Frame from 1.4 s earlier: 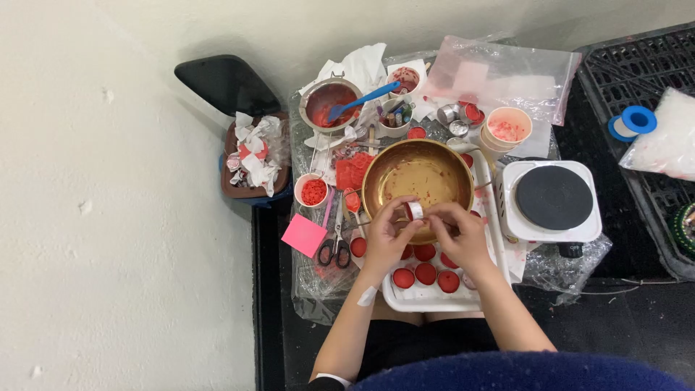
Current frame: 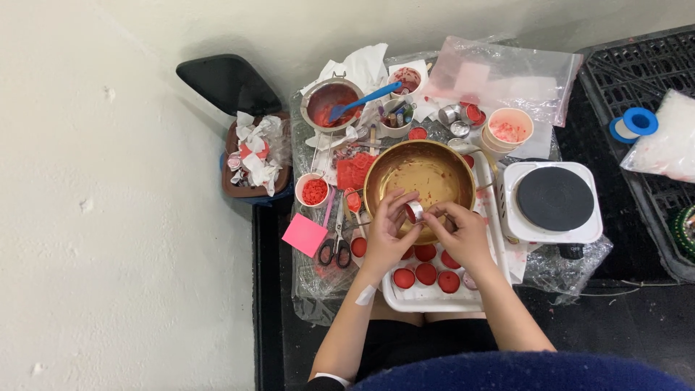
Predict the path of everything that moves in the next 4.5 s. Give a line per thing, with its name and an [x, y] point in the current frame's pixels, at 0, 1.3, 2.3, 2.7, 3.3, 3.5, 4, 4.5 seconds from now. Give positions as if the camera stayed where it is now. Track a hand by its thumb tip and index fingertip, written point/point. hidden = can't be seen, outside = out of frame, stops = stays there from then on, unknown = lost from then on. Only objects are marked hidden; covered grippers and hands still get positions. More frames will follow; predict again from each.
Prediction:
red tealight in metal cup: [413, 212] [409, 218] [394, 247] hidden hidden hidden hidden hidden
red tealight in metal cup: [425, 251] [425, 251] [425, 251] [416, 252] [421, 222] [406, 216] [412, 220] [412, 223]
left hand: [420, 227]/[403, 190] [421, 228]/[400, 197] [400, 260]/[397, 251] [406, 263]/[404, 253] [423, 233]/[411, 208] [416, 220]/[411, 204] [419, 224]/[417, 208] [421, 225]/[418, 210]
right hand: [427, 218]/[430, 214] [428, 216]/[428, 214] [434, 257]/[434, 249] [429, 260]/[433, 251] [440, 228]/[440, 218] [444, 217]/[443, 199] [430, 218]/[430, 209] [429, 220]/[424, 213]

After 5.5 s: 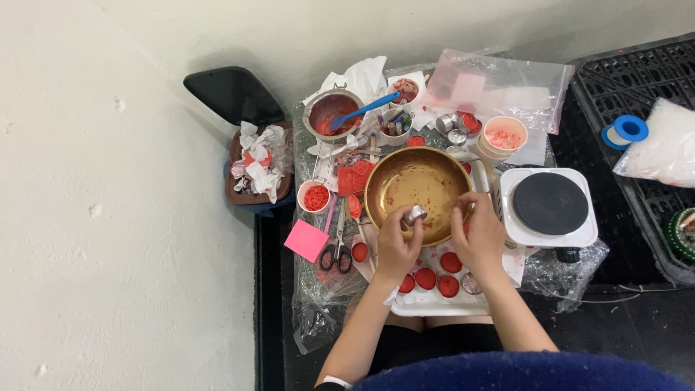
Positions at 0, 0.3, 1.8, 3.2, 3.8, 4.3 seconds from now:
red tealight in metal cup: [414, 215] [414, 218] [408, 214] [418, 256] [425, 257] [425, 257]
red tealight in metal cup: hidden hidden hidden hidden [402, 253] [396, 236]
left hand: [420, 221]/[410, 207] [418, 224]/[409, 212] [419, 224]/[407, 201] [432, 265]/[409, 244] [404, 266]/[400, 246] [400, 248]/[393, 226]
right hand: [457, 209]/[464, 198] [432, 215]/[432, 206] [433, 216]/[430, 207] [435, 231]/[442, 225] [439, 237]/[444, 230] [440, 249]/[442, 242]

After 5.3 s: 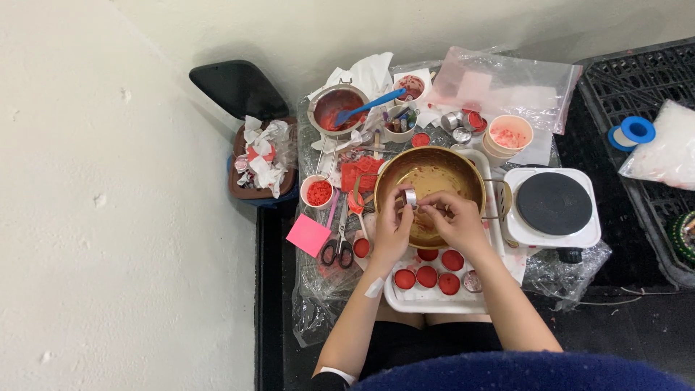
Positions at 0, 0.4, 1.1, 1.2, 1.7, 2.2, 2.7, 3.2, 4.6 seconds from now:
left hand: [410, 206]/[408, 186] [414, 213]/[412, 193] [408, 213]/[404, 192] [405, 212]/[408, 195] [411, 212]/[414, 207] [409, 213]/[413, 206] [382, 197]/[401, 186] [388, 197]/[407, 186] [392, 201]/[412, 190]

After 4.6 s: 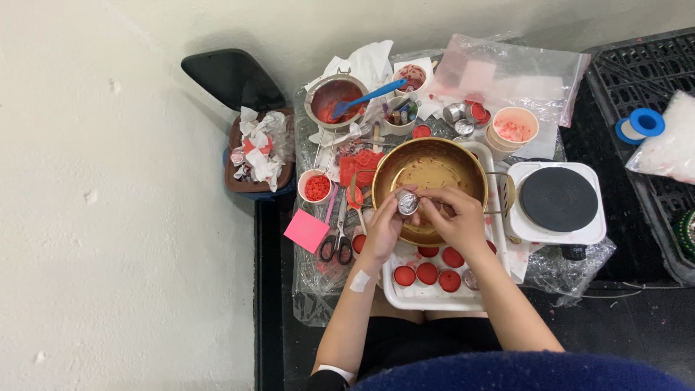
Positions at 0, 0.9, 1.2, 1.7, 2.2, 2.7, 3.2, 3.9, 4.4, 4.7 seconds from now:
red tealight in metal cup: [406, 202] [406, 203] [405, 201] [416, 201] [408, 193] [409, 196] [420, 204] [403, 252] stops
red tealight in metal cup: hidden hidden hidden hidden hidden hidden hidden [483, 219] [472, 221] [467, 228]
left hand: [394, 197]/[414, 187] [394, 205]/[413, 189] [394, 203]/[413, 188] [413, 210]/[416, 189] [410, 203]/[403, 184] [413, 208]/[406, 186] [422, 216]/[417, 195] [410, 263]/[405, 240] [412, 255]/[399, 235] [410, 256]/[403, 244]
right hand: [424, 203]/[423, 193] [435, 196]/[431, 189] [428, 204]/[429, 197] [429, 200]/[431, 192] [427, 205]/[425, 199] [428, 207]/[425, 200] [431, 198]/[429, 193] [440, 182]/[443, 177] [478, 239]/[481, 230] [469, 235]/[471, 230]

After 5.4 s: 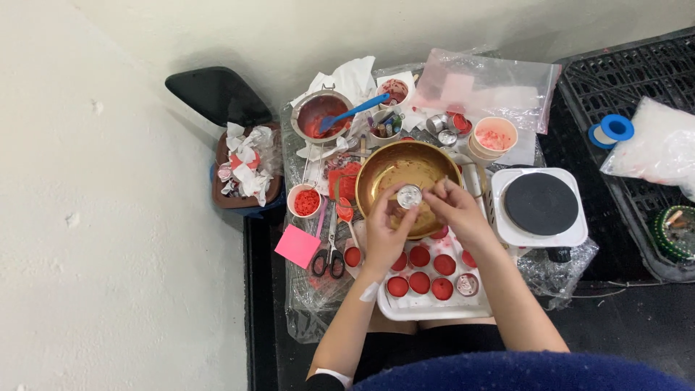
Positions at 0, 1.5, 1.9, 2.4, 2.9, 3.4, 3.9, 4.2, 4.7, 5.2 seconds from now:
red tealight in metal cup: [408, 197] [402, 202] [404, 202] [406, 201] [403, 196] [405, 197] [413, 202] [404, 197] [394, 203] [401, 209]
left hand: [416, 209]/[405, 184] [406, 208]/[405, 193] [407, 208]/[406, 194] [406, 205]/[394, 177] [404, 212]/[395, 184] [405, 211]/[398, 185] [414, 216]/[411, 190] [411, 210]/[399, 186] [401, 207]/[395, 184] [411, 214]/[400, 192]
right hand: [429, 195]/[442, 200] [424, 209]/[419, 204] [424, 209]/[420, 203] [426, 205]/[424, 200] [423, 207]/[421, 199] [418, 214]/[416, 206] [422, 213]/[421, 210] [425, 204]/[423, 196] [420, 214]/[415, 207] [418, 215]/[414, 207]

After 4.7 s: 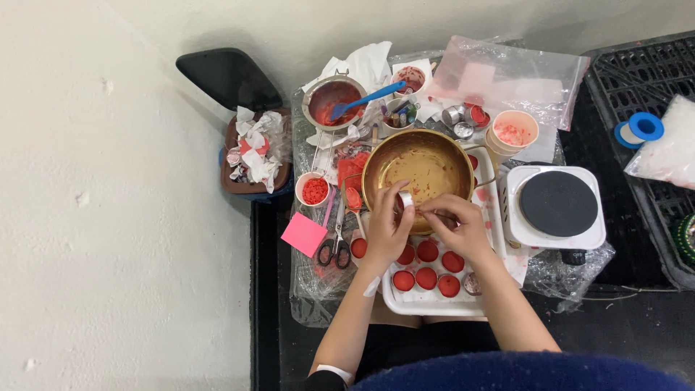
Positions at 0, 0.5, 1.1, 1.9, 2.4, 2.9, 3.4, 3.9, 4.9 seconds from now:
red tealight in metal cup: [404, 201] [411, 207] [407, 210] [409, 216] [405, 213] [403, 219] [403, 210] [407, 211] [410, 205]
left hand: [411, 205]/[405, 182] [421, 213]/[411, 190] [416, 217]/[409, 196] [418, 217]/[414, 207] [413, 218]/[410, 203] [415, 217]/[409, 209] [415, 219]/[403, 196] [420, 219]/[410, 199] [411, 208]/[411, 187]

